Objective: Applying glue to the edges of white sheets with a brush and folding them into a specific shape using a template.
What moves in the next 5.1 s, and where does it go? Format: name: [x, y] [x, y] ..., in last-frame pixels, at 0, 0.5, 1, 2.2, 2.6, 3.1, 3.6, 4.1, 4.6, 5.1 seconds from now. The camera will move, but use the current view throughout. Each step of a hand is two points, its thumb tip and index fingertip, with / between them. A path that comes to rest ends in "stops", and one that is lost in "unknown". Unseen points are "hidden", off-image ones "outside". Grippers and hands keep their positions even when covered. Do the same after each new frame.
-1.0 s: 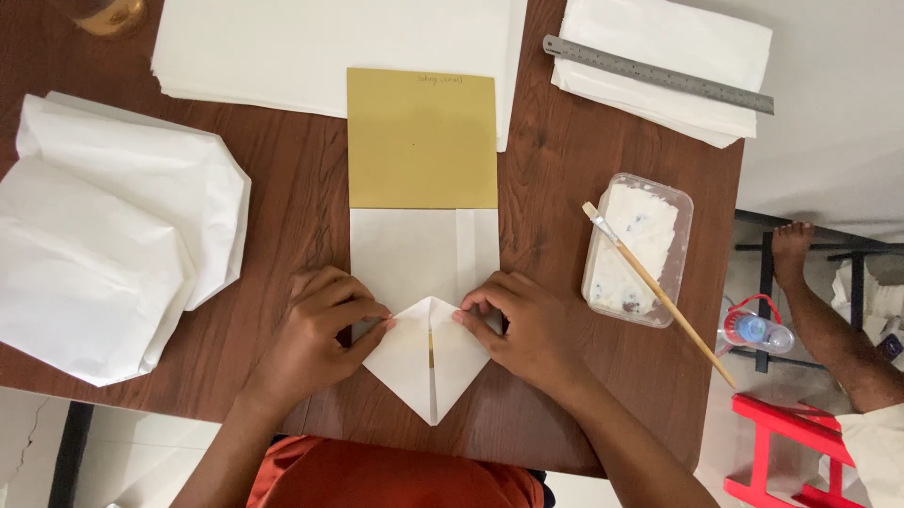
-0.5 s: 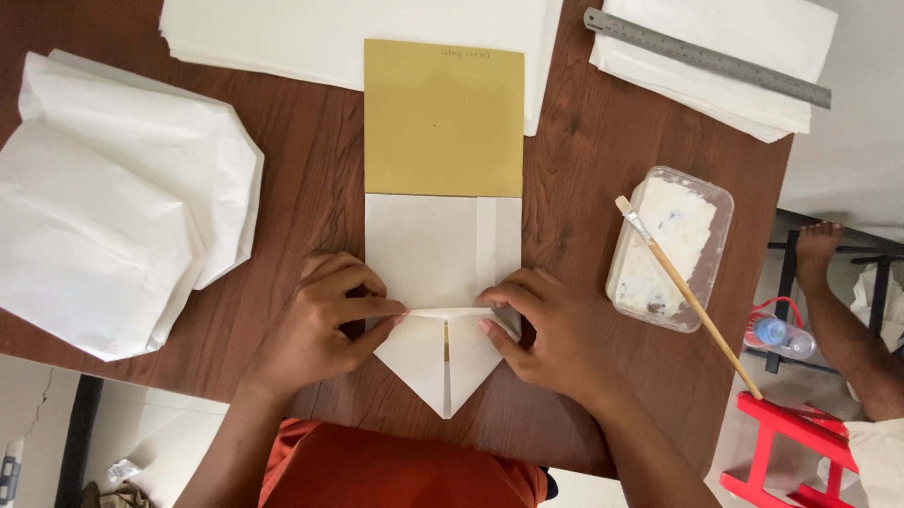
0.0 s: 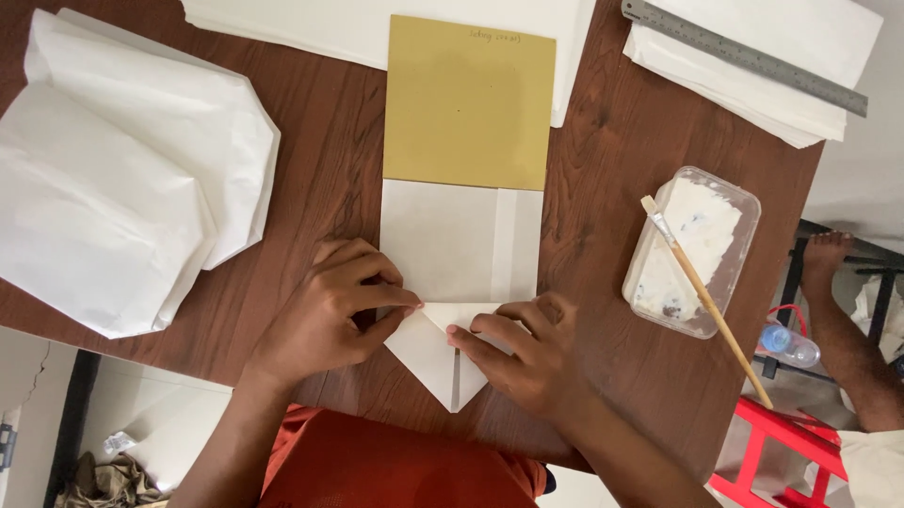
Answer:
folded white paper bag: [459, 282] [459, 284] [461, 285] [461, 288] [458, 294] [457, 273] [456, 223] [460, 216] [438, 198] [404, 197]
yellow cardboard template: [468, 103] [468, 103] [468, 103] [468, 103] [465, 108] [455, 31] [474, 31] stops
wooden glue brush: [706, 299] [706, 299] [706, 299] [706, 299] [706, 299] [706, 299] [706, 299] [772, 350] [748, 405] [758, 407]
left hand: [408, 306]/[412, 311] [401, 304]/[403, 314] [445, 327]/[416, 310] [411, 323]/[418, 313] [414, 283]/[390, 227] [398, 249]/[398, 220] [410, 275]/[429, 234] [418, 296]/[446, 250] [403, 267]/[418, 231] [376, 269]/[388, 230]
right hand: [461, 329]/[450, 331] [455, 347]/[457, 345] [464, 321]/[492, 286] [449, 439]/[446, 341] [498, 375]/[520, 318] [528, 376]/[540, 339] [742, 392]/[704, 353] [841, 410]/[802, 383] [786, 449]/[766, 430] [808, 462]/[769, 437]

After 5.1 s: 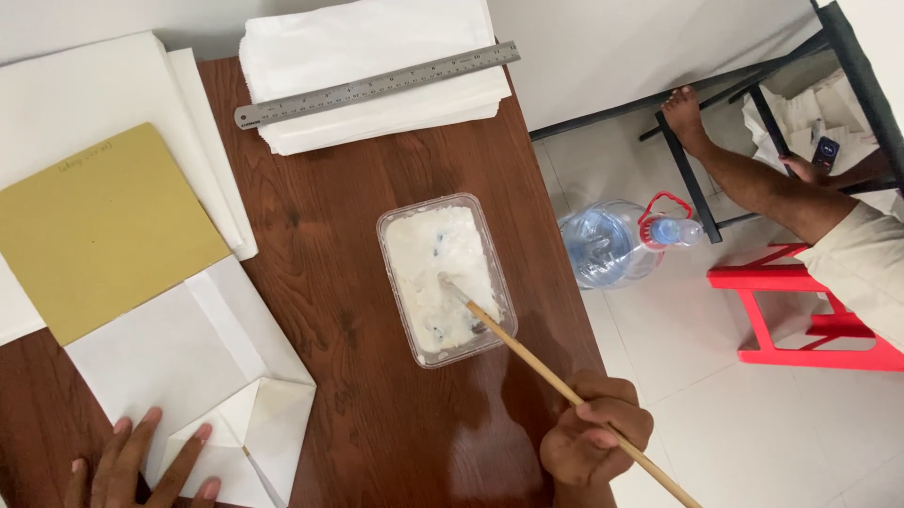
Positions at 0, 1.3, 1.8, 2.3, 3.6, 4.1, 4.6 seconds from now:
folded white paper bag: [198, 384] [224, 388] [226, 390] [221, 393] stops
wooden glue brush: [569, 394] outside outside outside outside outside outside
left hand: [207, 471]/[197, 427] [268, 427]/[209, 336] [268, 425]/[207, 336] [265, 432]/[206, 340] stops
right hand: [617, 437]/[593, 418] outside outside outside outside outside outside

